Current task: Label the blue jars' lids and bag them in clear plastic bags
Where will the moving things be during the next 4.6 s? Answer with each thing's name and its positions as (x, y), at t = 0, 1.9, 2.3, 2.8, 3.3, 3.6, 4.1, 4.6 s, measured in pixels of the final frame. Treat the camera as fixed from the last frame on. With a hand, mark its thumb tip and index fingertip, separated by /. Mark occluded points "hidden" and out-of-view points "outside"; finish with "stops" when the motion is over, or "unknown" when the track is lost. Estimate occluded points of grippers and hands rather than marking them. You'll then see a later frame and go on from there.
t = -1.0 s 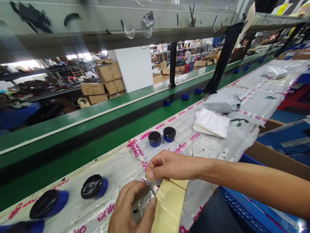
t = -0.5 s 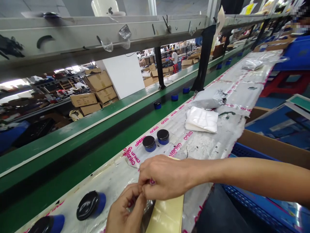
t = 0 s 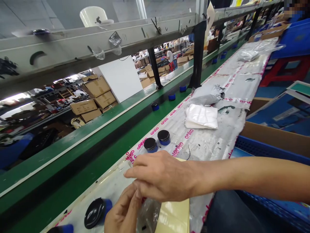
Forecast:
blue jar with black lid: (151, 145) (151, 145) (150, 146) (143, 149) stops
small clear sticker: (135, 183) (144, 158) (154, 143) (147, 148) stops
left hand: (141, 188)/(141, 182) (141, 166)/(126, 156) (156, 146)/(139, 132) (149, 150)/(127, 136) (149, 151)/(129, 137) stops
right hand: (139, 183)/(127, 179) (147, 157)/(148, 156) (156, 141)/(157, 142) (152, 149)/(151, 149) (150, 148)/(149, 149) stops

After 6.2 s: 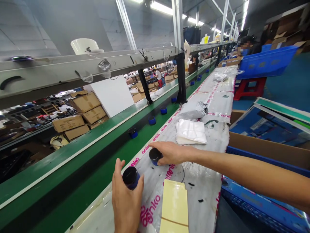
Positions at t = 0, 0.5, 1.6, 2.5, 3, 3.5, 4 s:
blue jar with black lid: (155, 156) (157, 162) hidden (157, 159) stops
left hand: (141, 172)/(119, 158) (155, 167)/(145, 152) (160, 168)/(147, 152) (160, 161)/(153, 150) (158, 163)/(151, 149) stops
right hand: (160, 165)/(148, 145) (146, 156)/(149, 157) (150, 158)/(153, 159) (165, 155)/(169, 155) (162, 158)/(166, 159) (163, 157)/(165, 159) (164, 156)/(164, 157)

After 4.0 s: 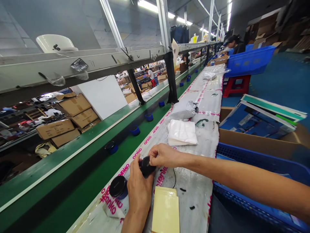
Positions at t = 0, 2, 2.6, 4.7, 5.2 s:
small clear sticker: hidden hidden hidden (112, 230) outside
left hand: (149, 169)/(140, 154) outside outside unknown
right hand: (153, 163)/(153, 164) outside outside outside/(115, 230) outside

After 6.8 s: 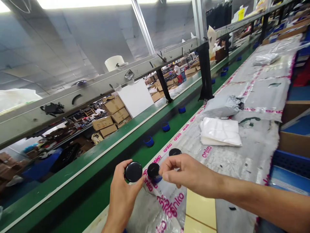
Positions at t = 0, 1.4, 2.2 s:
blue jar with black lid: (133, 172) (147, 185) (147, 186)
small clear sticker: (160, 177) (150, 186) (150, 187)
left hand: (144, 172)/(132, 162) (157, 184)/(134, 166) (154, 185)/(135, 168)
right hand: (165, 178)/(168, 181) (157, 186)/(158, 189) (154, 187)/(156, 191)

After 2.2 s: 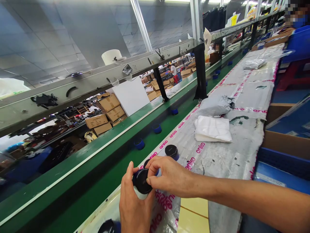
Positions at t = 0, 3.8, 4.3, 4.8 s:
blue jar with black lid: (142, 181) (186, 133) stops
right hand: (150, 181)/(152, 185) (193, 139)/(191, 141) (211, 133)/(208, 133) (210, 126)/(211, 131)

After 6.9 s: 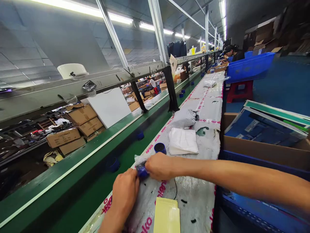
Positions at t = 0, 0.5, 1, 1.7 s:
blue jar with black lid: (142, 170) (148, 161) (152, 161) hidden
clear plastic bag: (141, 165) (148, 159) stops
left hand: (135, 176)/(138, 180) (132, 159)/(133, 169) (134, 161)/(133, 171) (171, 158)/(169, 166)
right hand: (151, 170)/(152, 172) (151, 137)/(149, 137) (179, 145)/(179, 147) (182, 138)/(184, 138)

